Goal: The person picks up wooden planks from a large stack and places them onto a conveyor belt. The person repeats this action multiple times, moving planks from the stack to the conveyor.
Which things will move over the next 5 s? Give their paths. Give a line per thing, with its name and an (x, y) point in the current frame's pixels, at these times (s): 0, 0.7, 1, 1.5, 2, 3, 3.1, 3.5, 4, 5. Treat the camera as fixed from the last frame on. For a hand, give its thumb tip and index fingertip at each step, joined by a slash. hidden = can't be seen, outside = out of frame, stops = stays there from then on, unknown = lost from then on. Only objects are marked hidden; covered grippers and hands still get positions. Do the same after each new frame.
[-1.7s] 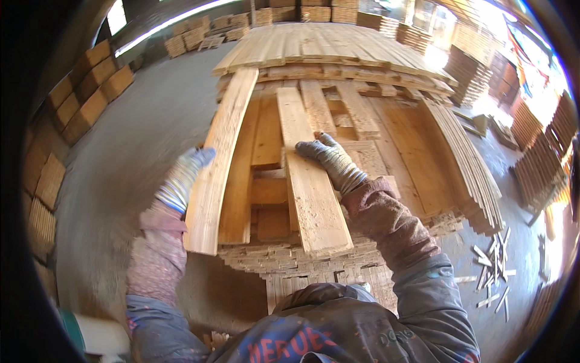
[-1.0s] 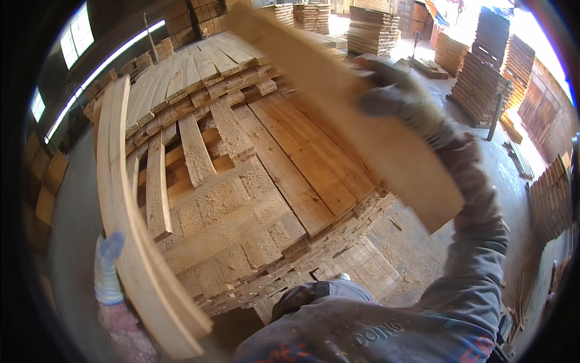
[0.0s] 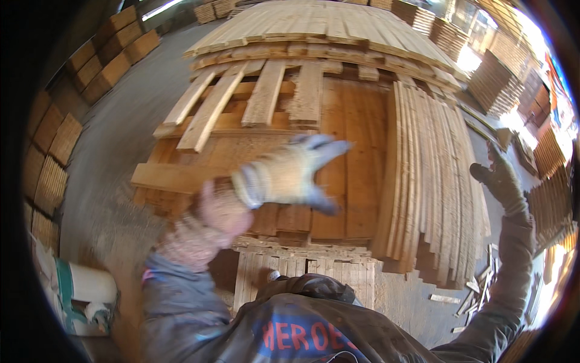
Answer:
bundle of wooden planks: (430, 177) (430, 177) (430, 177) (430, 177) (430, 177) (430, 177) (430, 177) (430, 177) (430, 177) (406, 188)
wooden plank: (195, 179) (84, 184) (118, 197) (282, 159) (361, 169) hidden hidden hidden hidden hidden
wooden plank: (231, 125) (177, 159) (160, 185) (372, 187) (344, 190) hidden hidden hidden hidden hidden
pair of wooden planks: (213, 104) (213, 104) (213, 104) (213, 104) (213, 104) (159, 164) (150, 157) (143, 138) (337, 142) hidden
wooden plank: hidden hidden hidden hidden (224, 89) (224, 121) (213, 134) (204, 169) (505, 193) hidden
left hand: (328, 212)/(331, 142) (87, 142)/(92, 146) (92, 164)/(102, 157) (297, 64)/(298, 75) (381, 128)/(369, 128) (141, 204)/(143, 183) (135, 197)/(143, 186) (148, 180)/(164, 163) (336, 186)/(335, 179) (307, 139)/(317, 137)
right hand: (469, 169)/(485, 140) (246, 194)/(239, 138) (231, 241)/(238, 181) (371, 230)/(368, 212) (358, 166)/(375, 161) (251, 161)/(272, 124) (244, 177)/(264, 142) (296, 261)/(317, 188) (505, 234)/(499, 227) (462, 202)/(464, 192)

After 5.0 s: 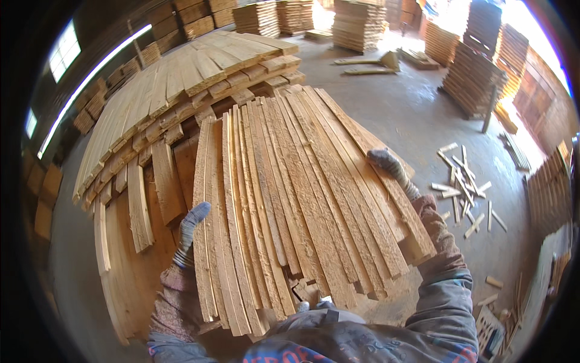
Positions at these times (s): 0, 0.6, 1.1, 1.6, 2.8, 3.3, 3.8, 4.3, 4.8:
bundle of wooden planks: (299, 200) (441, 274) outside outside hidden hidden hidden hidden hidden
wooden plank: (139, 207) (139, 207) (139, 207) (139, 207) (139, 207) (146, 168) (165, 266) hidden hidden
wooden plank: (168, 181) (168, 181) (168, 181) (168, 181) (168, 181) (174, 145) (216, 235) hidden hidden
wooden plank: (101, 236) (101, 236) (101, 236) (101, 236) (101, 236) (101, 236) (101, 236) (105, 239) (117, 279)
left hand: (194, 213)/(204, 203) (267, 176)/(297, 163) (452, 336)/(455, 331) outside (174, 297)/(154, 276) (167, 196)/(148, 187) (167, 288)/(172, 273) (124, 233)/(108, 227) (126, 315)/(113, 298)
right hand: (367, 169)/(361, 160) (482, 287)/(496, 263) outside outside (319, 287)/(309, 251) (180, 184)/(188, 150) (224, 264)/(231, 231) (197, 276)/(184, 222) (204, 262)/(187, 216)

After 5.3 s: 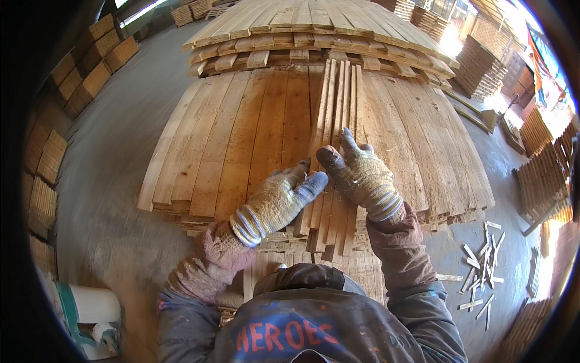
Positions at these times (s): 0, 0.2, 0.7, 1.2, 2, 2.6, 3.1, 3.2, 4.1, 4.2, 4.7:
bundle of wooden planks: (335, 150) (340, 150) (342, 147) (342, 147) (337, 151) (325, 146) (273, 138) (269, 137) (344, 152) stops
several wooden planks: hidden (156, 150) (162, 145) (166, 152) (207, 149) (230, 140) hidden hidden hidden hidden hidden
left hand: (317, 180)/(307, 165) (312, 182)/(308, 176) (167, 131)/(164, 130) (179, 141)/(182, 140) (201, 128)/(210, 123) (239, 129)/(221, 107) (233, 121)/(242, 121) (223, 126)/(231, 125) (253, 116)/(238, 103) (237, 128)/(228, 126) (249, 131)/(245, 131)
right hand: (320, 154)/(349, 128) (319, 157)/(350, 122) (357, 151)/(389, 122) (342, 151)/(370, 130) (330, 156)/(361, 135) (292, 156)/(326, 111) (267, 139)/(291, 100) (260, 146)/(282, 102) (461, 145)/(476, 136) (475, 149)/(484, 151) (475, 149)/(468, 153)

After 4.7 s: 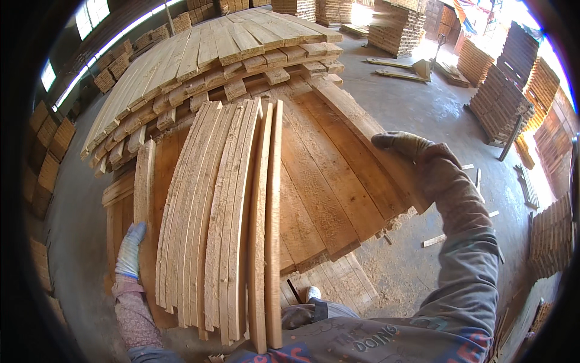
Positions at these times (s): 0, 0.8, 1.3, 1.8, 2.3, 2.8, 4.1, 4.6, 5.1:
bundle of wooden planks: (213, 213) (213, 213) (209, 218) (212, 205) (233, 234) (226, 224) (244, 228) (265, 239) outside
few wooden planks: (147, 222) (127, 243) (156, 211) hidden hidden hidden hidden hidden hidden
few wooden planks: (376, 141) (359, 145) (371, 197) (370, 208) (311, 230) hidden hidden hidden hidden
left hand: (139, 225)/(143, 220) (128, 260)/(108, 221) (162, 199)/(160, 176) (297, 274)/(298, 234) (288, 209)/(294, 157) (320, 232)/(320, 196) (160, 186)/(174, 183) (220, 187)/(229, 176) outside
right hand: (388, 133)/(381, 141) (372, 133)/(363, 126) (370, 197)/(386, 156) (357, 198)/(389, 154) (288, 213)/(314, 184) (337, 150)/(345, 150) (334, 220)/(329, 205) (329, 334)/(372, 285) outside

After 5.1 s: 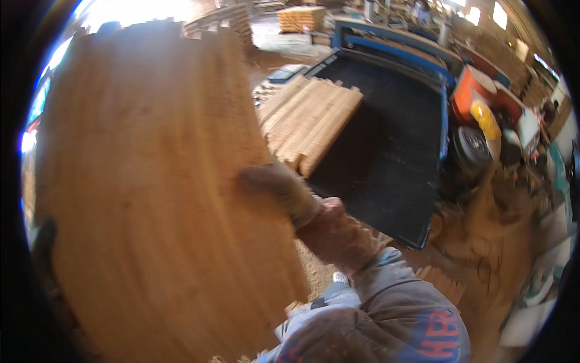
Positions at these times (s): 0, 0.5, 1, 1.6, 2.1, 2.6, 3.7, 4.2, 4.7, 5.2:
bundle of wooden planks: (154, 191) (396, 156) (379, 148) (395, 143) (395, 143) hidden (391, 151) (376, 145) stops
pair of wooden planks: hidden hidden hidden hidden (438, 301) (436, 296) (428, 169) hidden hidden hidden
left hand: (84, 216)/(87, 202) (373, 129)/(362, 125) (362, 135)/(347, 111) (365, 179)/(370, 165) (415, 187)/(417, 174) (398, 181)/(400, 171) (431, 181)/(430, 168) (279, 93)/(275, 97) (264, 114)/(260, 120) (221, 257)/(223, 260)
right hand: (247, 180)/(234, 161) (441, 178)/(435, 176) (419, 156)/(420, 163) (427, 173)/(434, 173) (433, 293)/(428, 314) (437, 288)/(434, 307) (421, 183)/(422, 189) (473, 222)/(475, 224) (428, 165)/(435, 164) (357, 173)/(360, 165)

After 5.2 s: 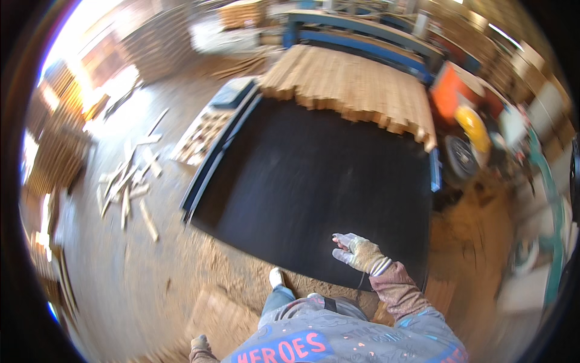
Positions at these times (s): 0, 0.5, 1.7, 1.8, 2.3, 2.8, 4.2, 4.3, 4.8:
left hand: (202, 331)/(205, 332) outside unknown
right hand: (334, 252)/(336, 237) (266, 299)/(254, 292) unknown

